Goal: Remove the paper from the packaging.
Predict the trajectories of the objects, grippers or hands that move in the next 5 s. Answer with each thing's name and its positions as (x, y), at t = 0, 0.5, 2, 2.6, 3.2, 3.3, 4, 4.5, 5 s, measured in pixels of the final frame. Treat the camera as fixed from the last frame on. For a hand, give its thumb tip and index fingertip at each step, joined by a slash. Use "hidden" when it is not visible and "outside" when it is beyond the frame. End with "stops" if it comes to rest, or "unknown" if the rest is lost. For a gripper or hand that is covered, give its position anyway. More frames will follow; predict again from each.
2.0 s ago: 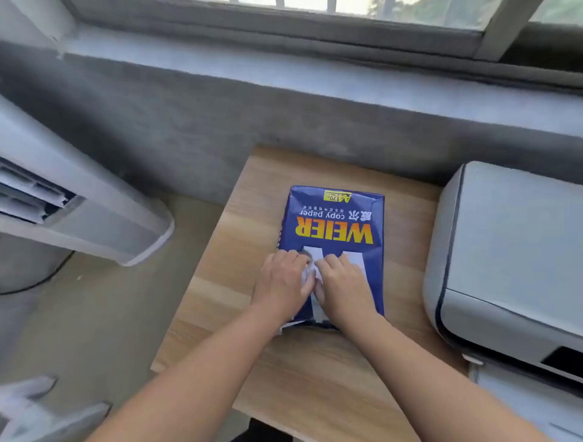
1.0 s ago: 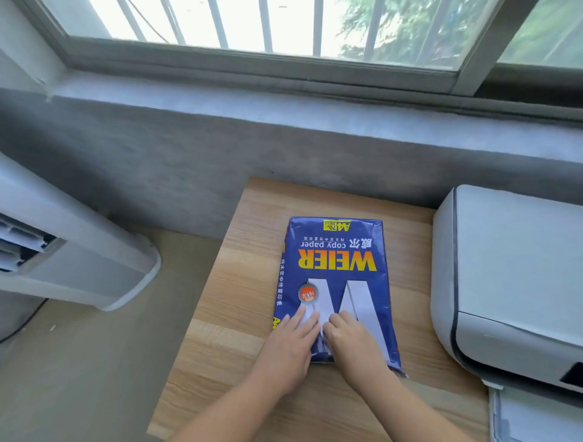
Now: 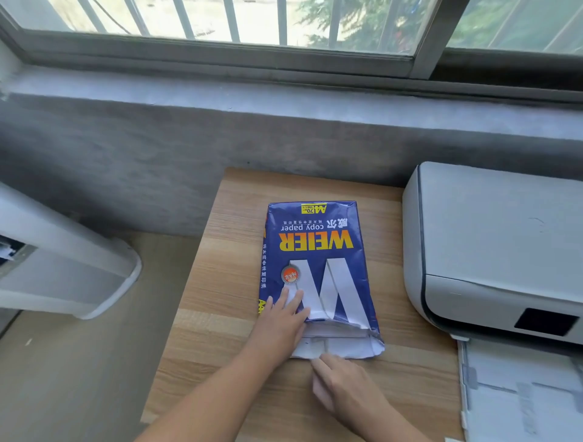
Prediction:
blue WEIER copy paper package: (318, 270) (317, 266) (314, 264) (327, 276) (331, 269) (330, 269) (327, 277) (324, 279) (321, 280)
white A4 paper sheets: hidden (330, 324) (328, 330) (326, 352) (333, 347) (330, 347) (313, 386) (305, 418) outside
left hand: (301, 322)/(304, 307) (288, 328)/(302, 313) (281, 327)/(301, 301) (283, 332)/(295, 305) (281, 342)/(283, 314) (275, 343)/(281, 316) (275, 350)/(271, 319) (269, 363)/(269, 332) (257, 394)/(251, 361)
right hand: (317, 375)/(321, 378) (331, 337)/(352, 333) (349, 327)/(354, 316) (360, 359)/(354, 346) (369, 339)/(367, 335) (355, 340)/(360, 333) (344, 372)/(342, 372) (344, 424)/(340, 412) (347, 436)/(342, 432)

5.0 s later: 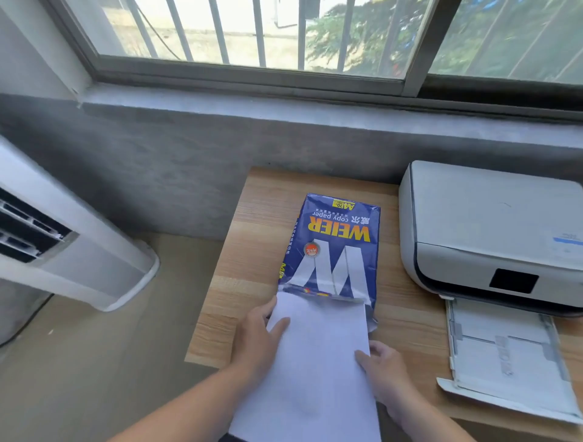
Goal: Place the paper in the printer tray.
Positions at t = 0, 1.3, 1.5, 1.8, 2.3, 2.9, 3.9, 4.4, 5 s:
white A4 paper sheets: (314, 369) (507, 398) (538, 412) (523, 402) (519, 392) (510, 357) (508, 351) stops
left hand: (286, 322)/(281, 301) (466, 356)/(456, 326) (492, 368)/(474, 337) (482, 363)/(462, 338) (477, 354)/(459, 335) (473, 348)/(458, 333) (467, 344)/(457, 333) (467, 336)/(453, 327) (465, 336)/(455, 327)
right hand: (357, 358)/(352, 357) (548, 381)/(545, 352) (582, 398)/(577, 370) (573, 395)/(566, 370) (565, 377)/(569, 361) (552, 335)/(563, 327) (553, 357)/(569, 342) (560, 357)/(570, 357) (568, 358)/(559, 350)

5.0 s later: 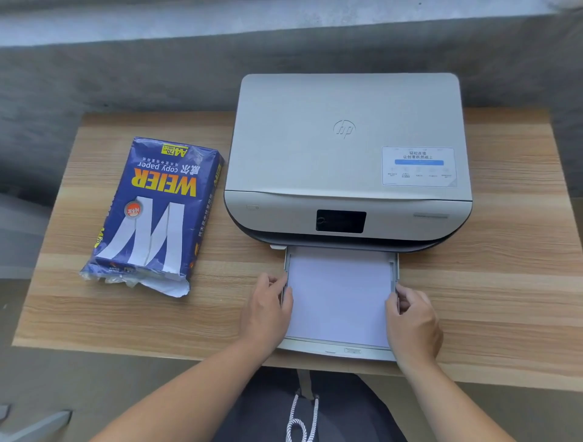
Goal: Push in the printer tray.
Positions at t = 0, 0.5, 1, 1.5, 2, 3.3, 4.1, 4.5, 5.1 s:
white A4 paper sheets: (340, 294) (339, 296) (340, 296) (339, 297) (339, 297) (341, 269) (341, 258) hidden hidden
light grey printer paper tray: (340, 303) (340, 303) (340, 303) (340, 303) (339, 306) (345, 280) (342, 264) (341, 247) hidden
left hand: (288, 288)/(286, 278) (298, 292)/(291, 277) (289, 276)/(286, 275) (286, 281)/(282, 279) (285, 280)/(287, 280) (283, 307)/(309, 285) (314, 315)/(313, 281) (319, 292)/(316, 258) (316, 291)/(314, 257)
right hand: (397, 297)/(396, 288) (376, 309)/(388, 288) (394, 293)/(397, 296) (396, 293)/(397, 294) (397, 294)/(395, 294) (380, 304)/(371, 304) (376, 319)/(368, 282) (369, 296)/(365, 260) (365, 302)/(361, 262)

